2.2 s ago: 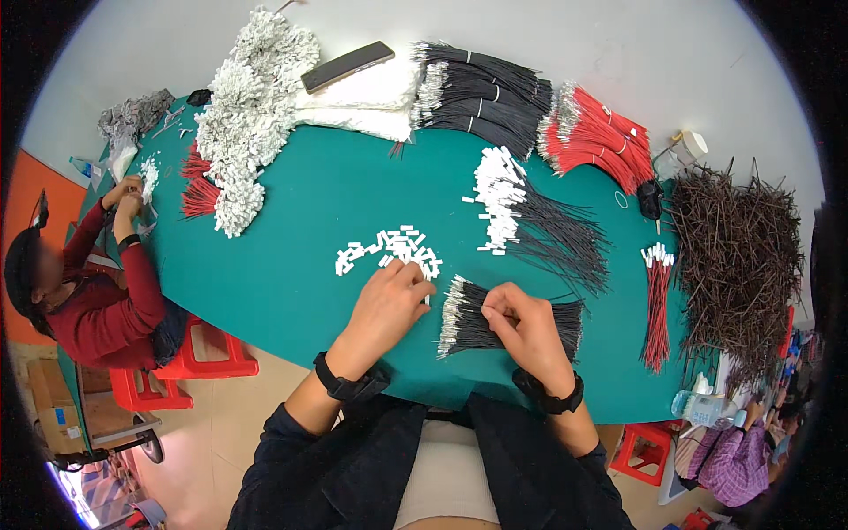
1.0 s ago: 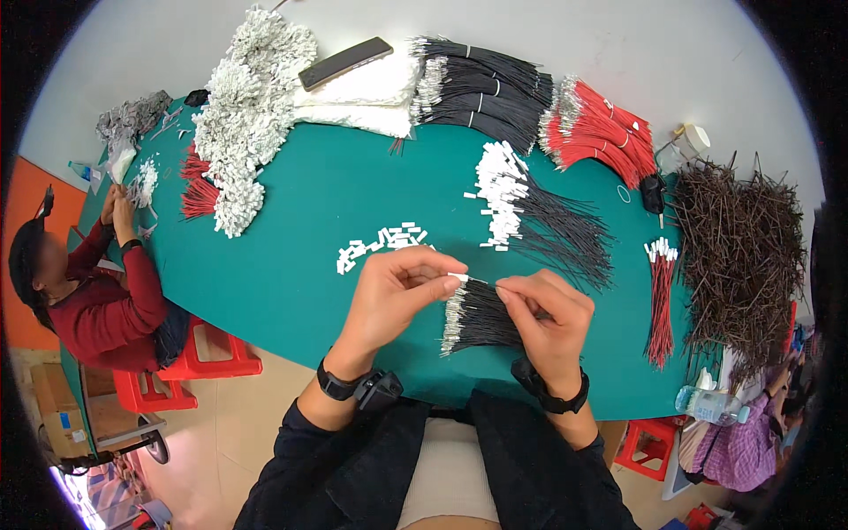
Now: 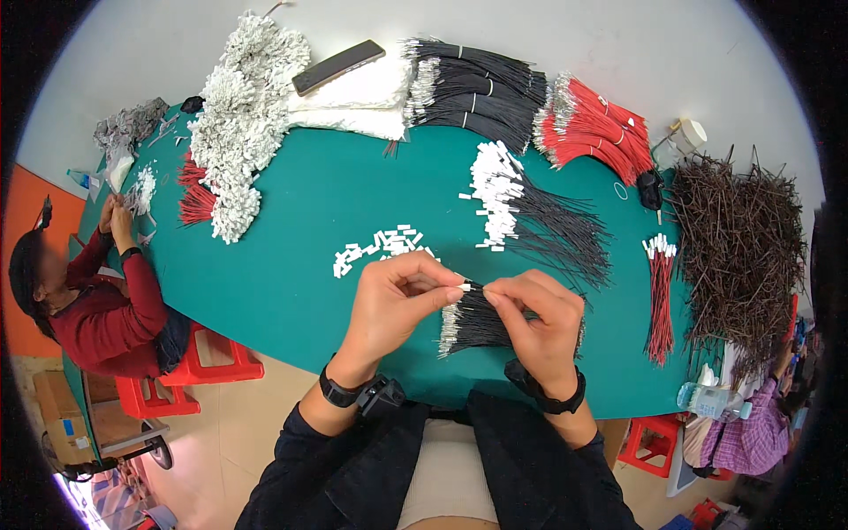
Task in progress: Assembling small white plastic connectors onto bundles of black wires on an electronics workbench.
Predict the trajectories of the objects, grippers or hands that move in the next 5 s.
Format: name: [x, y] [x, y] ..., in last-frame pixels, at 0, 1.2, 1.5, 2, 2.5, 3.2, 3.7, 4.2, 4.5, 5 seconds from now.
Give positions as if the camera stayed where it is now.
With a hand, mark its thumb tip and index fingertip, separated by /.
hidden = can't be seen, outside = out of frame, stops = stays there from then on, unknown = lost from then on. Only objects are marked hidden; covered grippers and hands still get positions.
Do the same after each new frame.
small white plastic connector: [465, 286] [477, 254] hidden hidden hidden hidden hidden hidden hidden hidden
black wire with metal terminal: [482, 289] [501, 253] hidden hidden hidden hidden hidden hidden hidden hidden
small white plastic connector: hidden hidden [351, 363] hidden hidden [441, 272] [458, 277] stops
left hand: [458, 296]/[457, 283] [429, 271]/[431, 257] [359, 323]/[359, 309] [360, 361]/[355, 350] [425, 290]/[422, 284] [438, 281]/[447, 265] [441, 265]/[470, 272] [442, 264]/[473, 274] [439, 267]/[474, 279] [454, 287]/[459, 271]
right hand: [490, 294]/[493, 289] [508, 265]/[513, 256] [495, 296]/[500, 284] [478, 331]/[487, 323] [489, 308]/[492, 306] [499, 291]/[500, 287] [506, 290]/[508, 282] [506, 295]/[510, 285] [503, 295]/[506, 288] [510, 290]/[510, 284]

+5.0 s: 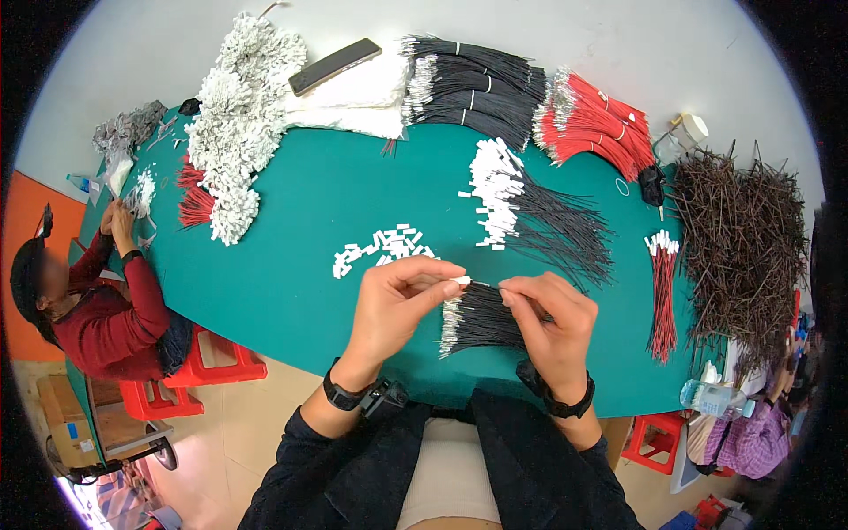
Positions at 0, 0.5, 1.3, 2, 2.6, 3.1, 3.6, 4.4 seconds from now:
small white plastic connector: hidden hidden hidden hidden [378, 304] [440, 274] [461, 273] [451, 270]
black wire with metal terminal: hidden hidden hidden hidden hidden [506, 296] [498, 286] [491, 286]
left hand: [454, 286]/[459, 271] [456, 287]/[459, 275] [461, 296]/[462, 289] [455, 286]/[455, 280] [379, 310]/[372, 296] [447, 278]/[434, 270] [450, 266]/[450, 258] [453, 278]/[457, 253]
right hand: [510, 290]/[510, 283] [504, 295]/[506, 288] [496, 300]/[498, 290] [494, 292]/[496, 283] [485, 310]/[491, 309] [512, 291]/[513, 292] [506, 291]/[505, 287] [500, 291]/[505, 285]

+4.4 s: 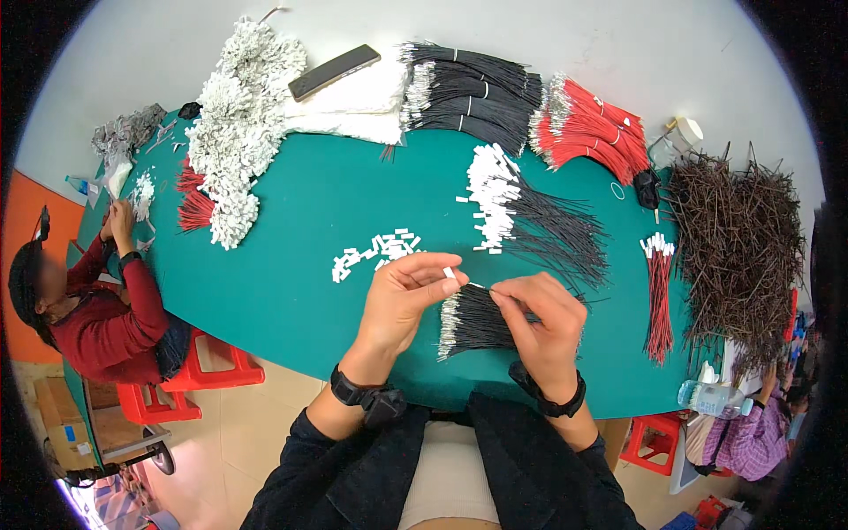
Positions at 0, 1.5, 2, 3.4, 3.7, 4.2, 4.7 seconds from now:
small white plastic connector: [449, 273] [463, 294] [465, 297] hidden hidden hidden hidden
black wire with metal terminal: [489, 289] [478, 296] [474, 298] hidden hidden hidden hidden
small white plastic connector: hidden hidden hidden [440, 264] [442, 268] [455, 278] [460, 282]
left hand: [452, 282]/[455, 257] [455, 294]/[458, 288] [458, 297]/[460, 290] [440, 268]/[446, 260] [431, 263]/[440, 255] [445, 274]/[449, 266] [452, 283]/[451, 275]
right hand: [497, 294]/[502, 288] [492, 305]/[490, 291] [487, 307]/[484, 293] [483, 306]/[485, 303] [499, 303]/[501, 302] [495, 296]/[501, 289] [497, 295]/[501, 289]

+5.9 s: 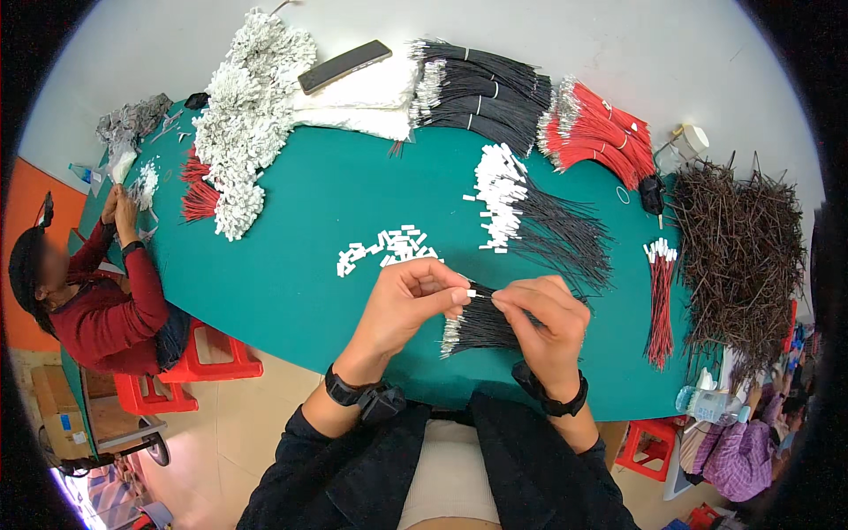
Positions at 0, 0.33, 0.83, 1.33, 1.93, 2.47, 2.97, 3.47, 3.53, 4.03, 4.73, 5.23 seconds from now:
small white plastic connector: hidden hidden hidden hidden [396, 287] [428, 281] [465, 274] [467, 277] [468, 277] [468, 279] stops
left hand: [462, 291]/[462, 284] [464, 292]/[464, 286] [465, 295]/[466, 291] [466, 297]/[466, 292] [395, 290]/[389, 282] [396, 281]/[390, 281] [462, 276]/[467, 260] [459, 276]/[462, 264] [459, 277]/[462, 265] [459, 281]/[462, 270] [459, 284]/[459, 272] [460, 288]/[459, 276]

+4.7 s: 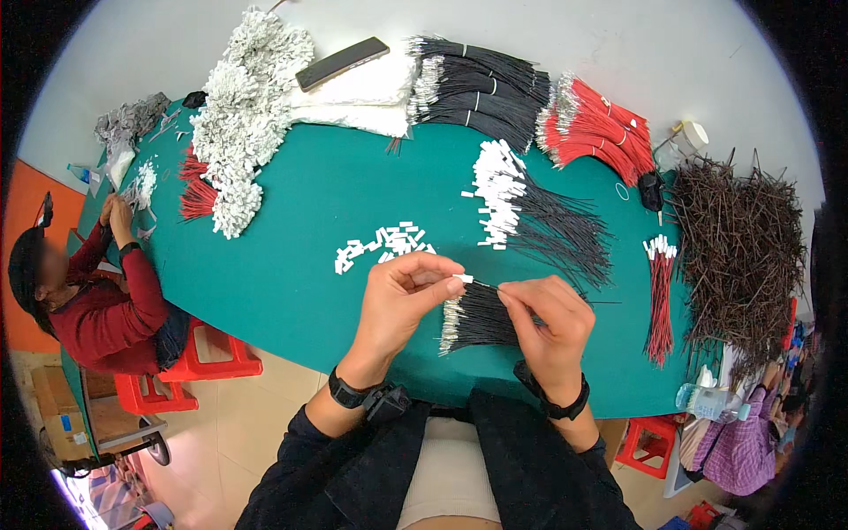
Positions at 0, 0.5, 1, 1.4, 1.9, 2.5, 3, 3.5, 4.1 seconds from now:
small white plastic connector: [464, 278] [466, 280] [467, 286] [468, 292] [466, 291] [467, 296] [470, 298] [470, 300] hidden
black wire with metal terminal: [494, 286] [495, 290] [493, 292] [495, 294] [493, 296] [483, 297] [479, 299] [478, 302] hidden
left hand: [457, 281]/[457, 268] [459, 284]/[457, 272] [458, 292]/[458, 281] [459, 296]/[458, 285] [457, 296]/[457, 283] [459, 298]/[456, 291] [463, 301]/[459, 293] [462, 304]/[460, 295] [436, 262]/[435, 252]
right hand: [507, 293]/[510, 288] [507, 293]/[511, 292] [505, 295]/[509, 292] [506, 297]/[509, 292] [504, 299]/[506, 295] [494, 302]/[497, 295] [487, 305]/[488, 296] [487, 307]/[487, 297] [501, 296]/[504, 286]

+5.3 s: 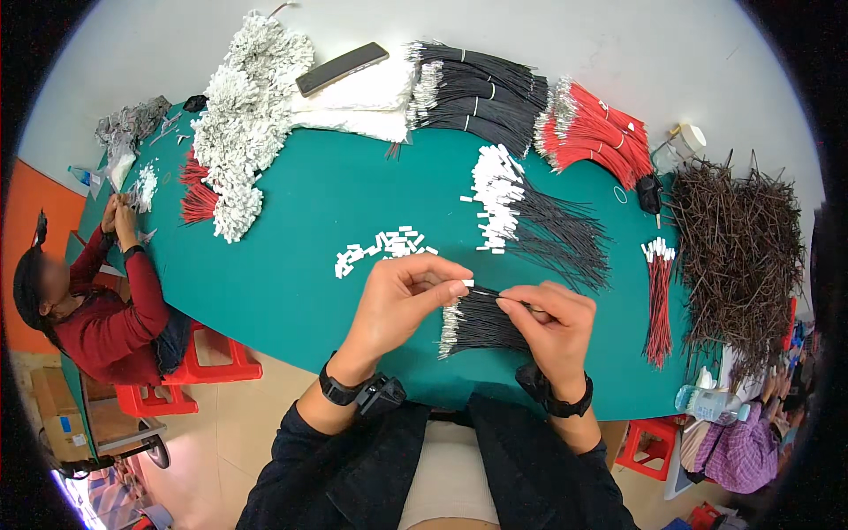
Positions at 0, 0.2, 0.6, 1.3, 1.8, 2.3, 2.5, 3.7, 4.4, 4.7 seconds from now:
black wire with metal terminal: [496, 297] [494, 295] [493, 292] [489, 297] [487, 298] [488, 301] [486, 300] [476, 299] hidden hidden
left hand: [459, 286]/[465, 273] [458, 288]/[464, 275] [457, 289]/[461, 277] [459, 290]/[461, 279] [457, 293]/[459, 283] [458, 294]/[461, 284] [458, 295]/[461, 285] [460, 297]/[462, 288] [426, 279]/[428, 264] [422, 267]/[419, 262]
right hand: [502, 301]/[507, 292] [502, 299]/[506, 290] [502, 297]/[505, 289] [497, 299]/[500, 292] [496, 299]/[499, 291] [495, 303]/[498, 294] [495, 303]/[497, 295] [486, 299]/[487, 293] [482, 311]/[485, 302] [483, 309]/[487, 306]

